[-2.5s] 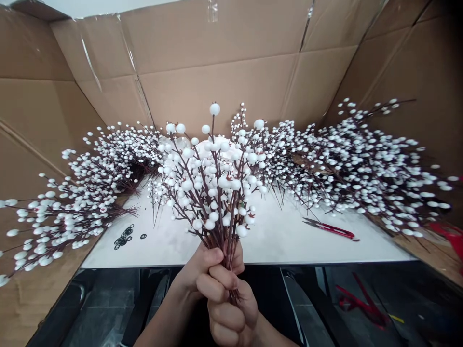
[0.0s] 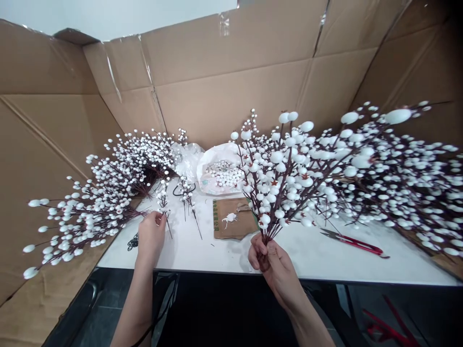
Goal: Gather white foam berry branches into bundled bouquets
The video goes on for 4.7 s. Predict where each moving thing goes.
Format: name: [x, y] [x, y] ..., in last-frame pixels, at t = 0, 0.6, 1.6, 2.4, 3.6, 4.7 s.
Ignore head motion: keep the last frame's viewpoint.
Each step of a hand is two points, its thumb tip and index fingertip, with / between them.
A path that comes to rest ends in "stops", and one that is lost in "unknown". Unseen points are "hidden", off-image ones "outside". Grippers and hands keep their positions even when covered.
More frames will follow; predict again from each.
bouquet of white berry branches: [286, 183] [284, 185] [282, 188] [285, 187] [234, 190] [226, 201]
left hand: [165, 215]/[165, 218] [173, 220]/[171, 229] [166, 222]/[166, 229] [169, 221]/[169, 227] [225, 241]/[222, 248] [233, 263]/[221, 270]
right hand: [269, 238]/[264, 255] [269, 239]/[264, 256] [268, 239]/[263, 256] [268, 239]/[264, 255] [230, 247]/[225, 259] [229, 266]/[220, 278]

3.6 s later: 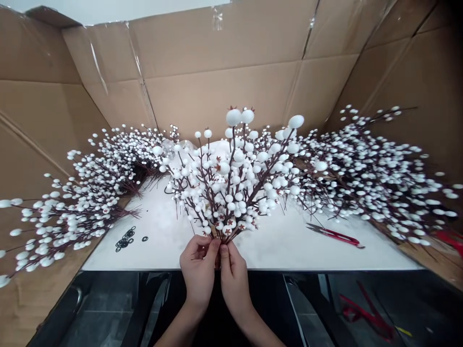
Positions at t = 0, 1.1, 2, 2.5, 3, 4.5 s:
bouquet of white berry branches: [226, 188] [218, 199] [194, 213] [205, 208] [205, 207] [206, 230]
left hand: [217, 239]/[214, 246] [225, 260]/[213, 268] [220, 278]/[219, 270] [216, 261]/[211, 256] [224, 271]/[225, 263] unknown
right hand: [222, 244]/[217, 256] [221, 263]/[212, 276] [221, 268]/[209, 271] [224, 271]/[221, 294] [222, 269]/[210, 277] [227, 298]/[222, 310]

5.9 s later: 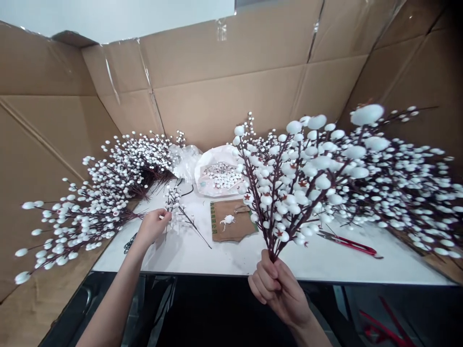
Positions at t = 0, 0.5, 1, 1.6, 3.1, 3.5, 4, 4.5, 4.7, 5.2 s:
bouquet of white berry branches: [293, 193] [282, 193] [278, 196] [270, 202] [271, 203] [256, 187] [191, 201] [183, 212] [186, 207] [186, 217]
white berry sprig: [171, 200] [170, 203] [161, 194] [156, 206] [165, 208] [153, 199] hidden hidden hidden hidden
left hand: [171, 214]/[169, 223] [166, 220]/[165, 225] [151, 216]/[158, 216] [153, 226]/[158, 220] [157, 231]/[161, 230] [155, 223]/[153, 217] unknown
right hand: [278, 257]/[274, 279] [269, 258]/[266, 278] [269, 257]/[266, 277] [267, 263]/[263, 283] [267, 265]/[264, 284] [249, 246]/[245, 261] [211, 279]/[210, 299] [212, 280]/[211, 297] [217, 275]/[215, 292] [210, 277]/[207, 294]

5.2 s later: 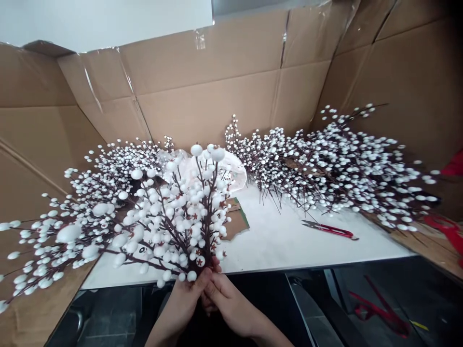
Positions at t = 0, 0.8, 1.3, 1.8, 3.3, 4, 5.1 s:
bouquet of white berry branches: [177, 222] [162, 236] [136, 240] [153, 235] [205, 259] [222, 219] [237, 211]
left hand: [208, 268]/[213, 261] [208, 267]/[216, 287] [200, 257]/[201, 278] [205, 263]/[205, 288] unknown
right hand: [204, 277]/[202, 295] [201, 292]/[189, 295] [211, 303]/[209, 297] [208, 265]/[206, 260] [214, 341]/[213, 321] [217, 272]/[213, 293] [213, 262]/[232, 274]

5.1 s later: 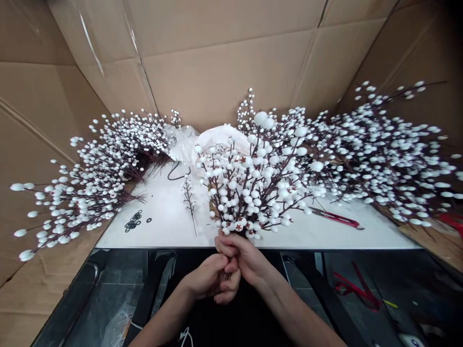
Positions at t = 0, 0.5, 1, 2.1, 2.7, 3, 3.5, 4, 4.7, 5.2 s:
bouquet of white berry branches: [247, 191] [245, 193] [252, 191] [254, 184] [252, 181] [254, 183] [255, 182] [251, 180] [221, 181] [227, 184]
left hand: [227, 253]/[228, 271] [218, 261]/[224, 277] [230, 258]/[229, 275] [234, 257]/[241, 278] [234, 251]/[239, 274] [239, 256]/[243, 281] [237, 252]/[245, 272] [235, 248]/[240, 269] [225, 245]/[231, 264] [224, 252]/[232, 274]
right hand: [220, 236]/[237, 248] [219, 244]/[235, 253] [226, 239]/[241, 248] [235, 242]/[248, 248] [231, 240]/[247, 244] [231, 240]/[246, 244] [227, 233]/[244, 251] [225, 226]/[245, 245] [233, 236]/[214, 238] [228, 242]/[230, 261]

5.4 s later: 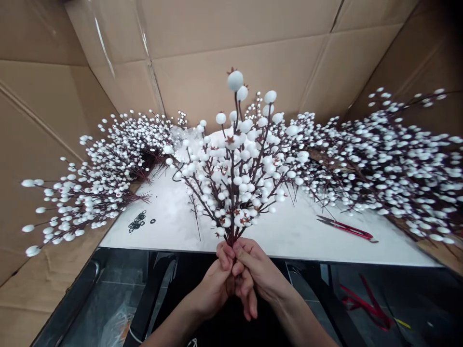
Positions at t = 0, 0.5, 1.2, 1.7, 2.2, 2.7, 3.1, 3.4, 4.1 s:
bouquet of white berry branches: [233, 181] [279, 161] [281, 164] [276, 166] [265, 158] [262, 162] [255, 166] [258, 168] [268, 169]
small black rubber band: hidden hidden [150, 217] [143, 213] [219, 225] [220, 229] [222, 233] [223, 236] [219, 240]
left hand: [227, 251]/[238, 273] [155, 216]/[157, 217] [150, 217]/[154, 218] [155, 208]/[154, 210] [214, 230]/[220, 227] [210, 240]/[221, 237] [217, 241]/[226, 241] [216, 243]/[230, 238] [212, 243]/[218, 245]
right hand: [230, 240]/[229, 259] [254, 215]/[256, 231] [255, 217]/[252, 234] [251, 216]/[248, 231] [241, 211]/[235, 225] [241, 215]/[234, 229] [241, 218]/[234, 234] [241, 219]/[235, 237] [247, 220]/[241, 236]

